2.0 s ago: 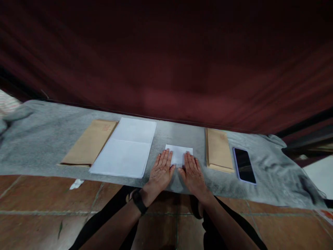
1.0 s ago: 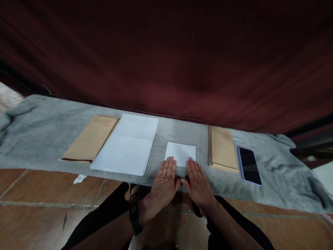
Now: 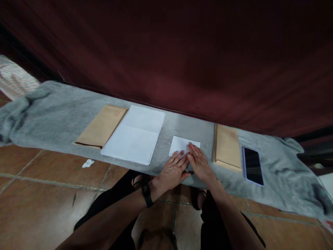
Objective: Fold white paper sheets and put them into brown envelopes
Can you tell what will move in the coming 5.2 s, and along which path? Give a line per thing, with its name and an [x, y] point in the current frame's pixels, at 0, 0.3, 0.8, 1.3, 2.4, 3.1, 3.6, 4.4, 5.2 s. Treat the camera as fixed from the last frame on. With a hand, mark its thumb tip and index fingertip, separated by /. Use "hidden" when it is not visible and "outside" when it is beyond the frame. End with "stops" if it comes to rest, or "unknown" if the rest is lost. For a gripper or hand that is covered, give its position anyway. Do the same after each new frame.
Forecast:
folded white paper: [185, 150] [184, 149] [184, 149] [184, 149] [194, 141] [180, 149] [182, 152] stops
left hand: [191, 174]/[191, 160] [189, 172]/[190, 158] [181, 153]/[184, 142] [175, 147]/[174, 138] [177, 137]/[177, 133] [171, 145]/[169, 131] [170, 147]/[174, 135] [183, 170]/[188, 157] [174, 165]/[173, 151]
right hand: [188, 157]/[187, 146] [190, 153]/[192, 142] [184, 156]/[186, 145] [193, 155]/[197, 144] [198, 147]/[192, 141] [192, 157]/[191, 155] [194, 159]/[195, 150] [180, 168]/[184, 153] [186, 167]/[192, 155]

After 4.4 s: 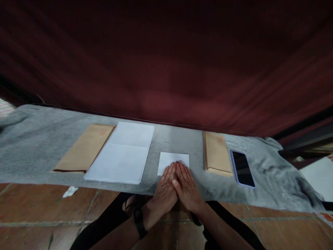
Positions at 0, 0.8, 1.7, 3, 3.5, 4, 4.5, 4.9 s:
left hand: [177, 184]/[180, 169] [167, 179]/[165, 164] [172, 166]/[169, 155] [172, 176]/[170, 161] [188, 191]/[191, 177] [189, 175]/[192, 166] [189, 164]/[190, 157] [188, 171]/[186, 160]
right hand: [173, 182]/[176, 165] [180, 180]/[185, 166] [177, 168]/[183, 156] [179, 180]/[184, 165] [196, 166]/[188, 161] [200, 166]/[190, 167] [196, 169]/[188, 172] [191, 171]/[185, 161]

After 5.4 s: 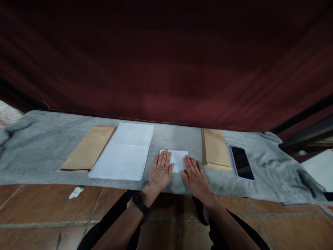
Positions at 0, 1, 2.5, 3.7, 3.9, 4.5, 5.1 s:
left hand: [172, 165]/[170, 153] [174, 179]/[179, 166] [172, 166]/[167, 153] [159, 160]/[158, 149] [165, 163]/[166, 150] [165, 163]/[162, 153] [165, 159]/[160, 151]
right hand: [184, 172]/[184, 159] [173, 175]/[174, 161] [178, 167]/[179, 154] [188, 164]/[188, 154] [188, 163]/[189, 152] [180, 168]/[184, 155] [179, 169]/[184, 156]

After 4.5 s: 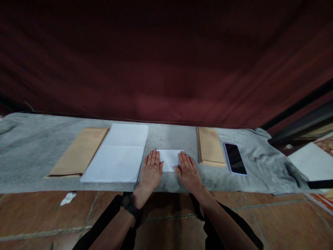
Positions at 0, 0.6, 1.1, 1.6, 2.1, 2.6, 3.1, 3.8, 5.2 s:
folded white paper: [170, 160] [170, 163] [172, 163] [180, 149] [172, 158] [173, 160] [173, 161] [172, 162] [168, 164]
left hand: [161, 163]/[158, 153] [161, 159]/[155, 152] [163, 158]/[160, 160] [168, 158]/[165, 152] [161, 163]/[156, 147] [166, 163]/[167, 153] [175, 169]/[172, 157] [171, 168]/[166, 155] [165, 170]/[165, 157]
right hand: [177, 167]/[180, 154] [175, 168]/[180, 155] [169, 176]/[175, 156] unknown

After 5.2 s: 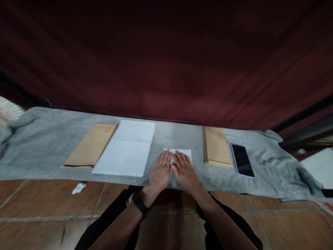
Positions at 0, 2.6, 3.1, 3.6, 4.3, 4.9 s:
folded white paper: [177, 160] [184, 167] stops
brown envelope: [92, 144] [91, 143] [67, 130] [160, 146] [174, 149] [175, 162]
left hand: [170, 167]/[171, 154] [83, 150]/[67, 146] [101, 144]/[96, 140] [166, 157]/[161, 154] [181, 173]/[178, 173] [170, 175]/[177, 151]
right hand: [173, 167]/[172, 155] [184, 163]/[186, 152] [179, 160]/[180, 150] unknown

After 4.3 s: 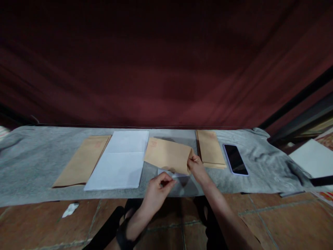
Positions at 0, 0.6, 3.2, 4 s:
folded white paper: [174, 174] [174, 174] [174, 174] [174, 166]
brown envelope: [168, 156] [169, 168] [168, 173] [144, 165]
left hand: [175, 180]/[173, 180] [166, 183]/[171, 157] [164, 183]/[174, 163] [141, 174]/[144, 153]
right hand: [182, 159]/[180, 156] [184, 167]/[181, 162] unknown

